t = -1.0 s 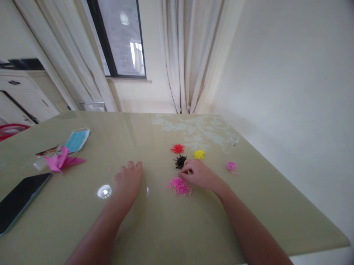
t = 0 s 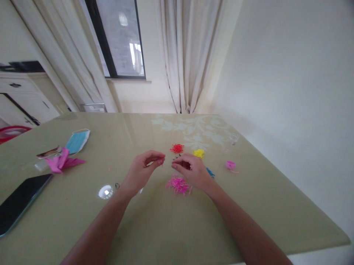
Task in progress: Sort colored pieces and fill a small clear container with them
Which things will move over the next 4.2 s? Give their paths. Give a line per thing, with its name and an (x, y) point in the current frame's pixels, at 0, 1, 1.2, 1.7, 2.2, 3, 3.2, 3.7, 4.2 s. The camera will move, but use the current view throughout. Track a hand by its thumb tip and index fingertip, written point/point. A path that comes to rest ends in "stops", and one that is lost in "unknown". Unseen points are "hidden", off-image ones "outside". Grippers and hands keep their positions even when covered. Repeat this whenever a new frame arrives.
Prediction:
red paper clip: (164, 158) (172, 163) (172, 163) (185, 149) (181, 147) hidden hidden hidden hidden
left hand: (165, 160)/(164, 157) (170, 162)/(169, 163) (170, 162)/(169, 164) (136, 170)/(141, 171) (155, 162)/(158, 163) (173, 167)/(174, 165) stops
right hand: (173, 164)/(172, 166) (175, 161)/(174, 167) (176, 160)/(175, 167) (189, 150)/(188, 151) (183, 146)/(181, 147) (175, 166)/(175, 165) (174, 166)/(174, 166) (177, 165)/(176, 165) (177, 163)/(176, 166)

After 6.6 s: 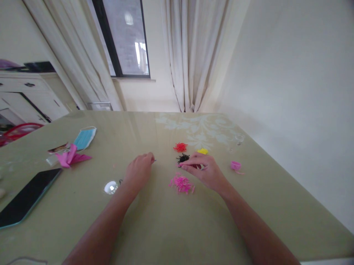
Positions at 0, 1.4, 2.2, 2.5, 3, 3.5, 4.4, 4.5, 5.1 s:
blue paper clip: (179, 166) (196, 159) (209, 168) hidden hidden hidden hidden hidden hidden
left hand: (151, 160)/(153, 163) (144, 169)/(142, 171) (152, 163)/(153, 166) (150, 161)/(154, 162) (175, 165)/(175, 162) (178, 171)/(179, 164) (178, 165)/(179, 163) stops
right hand: (182, 167)/(178, 166) (198, 156)/(194, 160) (211, 168)/(209, 169) (202, 157)/(200, 158) (176, 167)/(175, 167) (180, 164)/(179, 167) (182, 164)/(181, 165) (182, 164)/(181, 165) (186, 165)/(183, 164)

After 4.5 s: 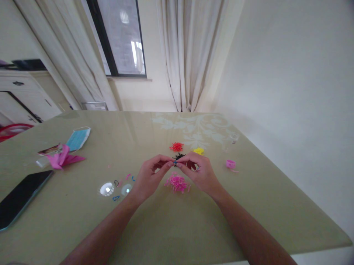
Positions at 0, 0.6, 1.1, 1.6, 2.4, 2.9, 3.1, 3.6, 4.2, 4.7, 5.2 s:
blue paper clip: (175, 163) (176, 164) (189, 160) (205, 167) hidden hidden hidden hidden hidden hidden hidden
red paper clip: hidden hidden hidden hidden (172, 162) (177, 165) (177, 165) (177, 165) (183, 149) (181, 144) hidden
left hand: (173, 163)/(174, 163) (172, 165)/(173, 162) (160, 163)/(161, 162) (139, 167)/(141, 170) (171, 163)/(170, 163) (175, 167)/(174, 166) (174, 165)/(173, 165) (173, 164)/(172, 166) (146, 158)/(146, 159) (143, 170)/(145, 170) (145, 173)/(147, 174)
right hand: (178, 163)/(176, 164) (181, 164)/(178, 163) (192, 160)/(191, 160) (206, 167)/(206, 169) (177, 167)/(175, 160) (178, 166)/(177, 167) (179, 165)/(179, 165) (180, 167)/(179, 165) (185, 149)/(184, 150) (182, 144)/(180, 148) (178, 159)/(176, 162)

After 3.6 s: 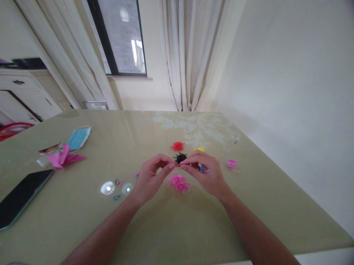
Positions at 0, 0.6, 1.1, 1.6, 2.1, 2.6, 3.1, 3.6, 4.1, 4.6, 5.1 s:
red paper clip: (178, 165) (184, 149) (182, 144) hidden hidden hidden hidden hidden hidden hidden hidden
blue paper clip: hidden hidden (147, 173) (145, 177) (152, 162) (153, 160) (166, 157) (174, 162) (176, 163) (175, 162) (179, 160)
left hand: (174, 164)/(173, 166) (147, 158)/(147, 158) (144, 170)/(146, 169) (146, 173)/(148, 174) (149, 162)/(152, 162) (149, 160)/(150, 162) (163, 159)/(163, 160) (172, 164)/(173, 161) (173, 164)/(172, 163) (172, 163)/(172, 164) (159, 151)/(160, 155)
right hand: (181, 166)/(181, 165) (186, 149)/(185, 149) (183, 144)/(181, 148) (179, 158)/(177, 161) (177, 162)/(175, 165) (177, 161)/(176, 164) (175, 162)/(173, 162) (176, 163)/(174, 163) (178, 163)/(175, 162) (180, 162)/(178, 164) (183, 159)/(182, 164)

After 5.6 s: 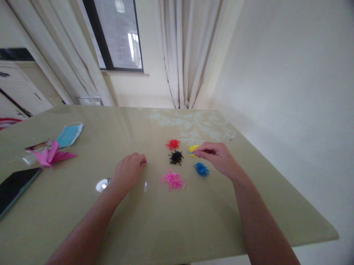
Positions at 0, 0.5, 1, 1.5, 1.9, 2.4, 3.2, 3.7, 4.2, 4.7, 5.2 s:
blue paper clip: (191, 153) (200, 164) hidden hidden hidden hidden hidden hidden hidden hidden hidden
black paper clip: hidden hidden (170, 166) (170, 163) (171, 162) (178, 155) hidden hidden hidden hidden hidden
blue paper clip: hidden hidden hidden hidden hidden hidden (169, 161) (170, 162) (173, 166) (186, 151) (204, 166)
left hand: (142, 163)/(144, 166) (154, 156)/(154, 156) (168, 163)/(168, 164) (168, 160)/(168, 163) (167, 159)/(166, 164) (141, 164)/(138, 165) (166, 161)/(168, 161) (168, 161)/(171, 160) (170, 164)/(171, 162) (161, 155)/(165, 155) (138, 165)/(142, 165)
right hand: (195, 153)/(194, 155) (203, 164)/(201, 165) (172, 167)/(173, 160) (172, 164)/(173, 166) (175, 161)/(172, 163) (181, 154)/(180, 156) (170, 163)/(170, 160) (173, 161)/(173, 165) (177, 163)/(176, 171) (189, 152)/(187, 157) (205, 165)/(205, 166)

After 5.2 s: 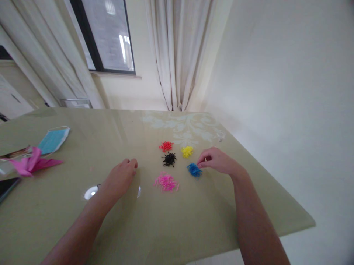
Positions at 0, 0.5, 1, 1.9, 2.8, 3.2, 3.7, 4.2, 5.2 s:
pink paper clip: hidden hidden (163, 165) (166, 168) (164, 171) (166, 176) hidden hidden hidden
blue paper clip: hidden (132, 178) hidden hidden hidden hidden hidden (167, 165) (165, 165)
left hand: (131, 168)/(135, 169) (135, 163)/(139, 166) (161, 166)/(160, 163) (164, 164)/(164, 173) (142, 156)/(143, 158) (131, 175)/(132, 177) (152, 162)/(154, 165) (165, 165)/(165, 163) (163, 162)/(163, 166)
right hand: (197, 166)/(198, 167) (191, 156)/(192, 157) (161, 168)/(160, 166) (171, 163)/(170, 173) (167, 170)/(166, 172) (168, 178)/(166, 179) (168, 178)/(165, 180) (168, 167)/(168, 164) (169, 163)/(170, 167)

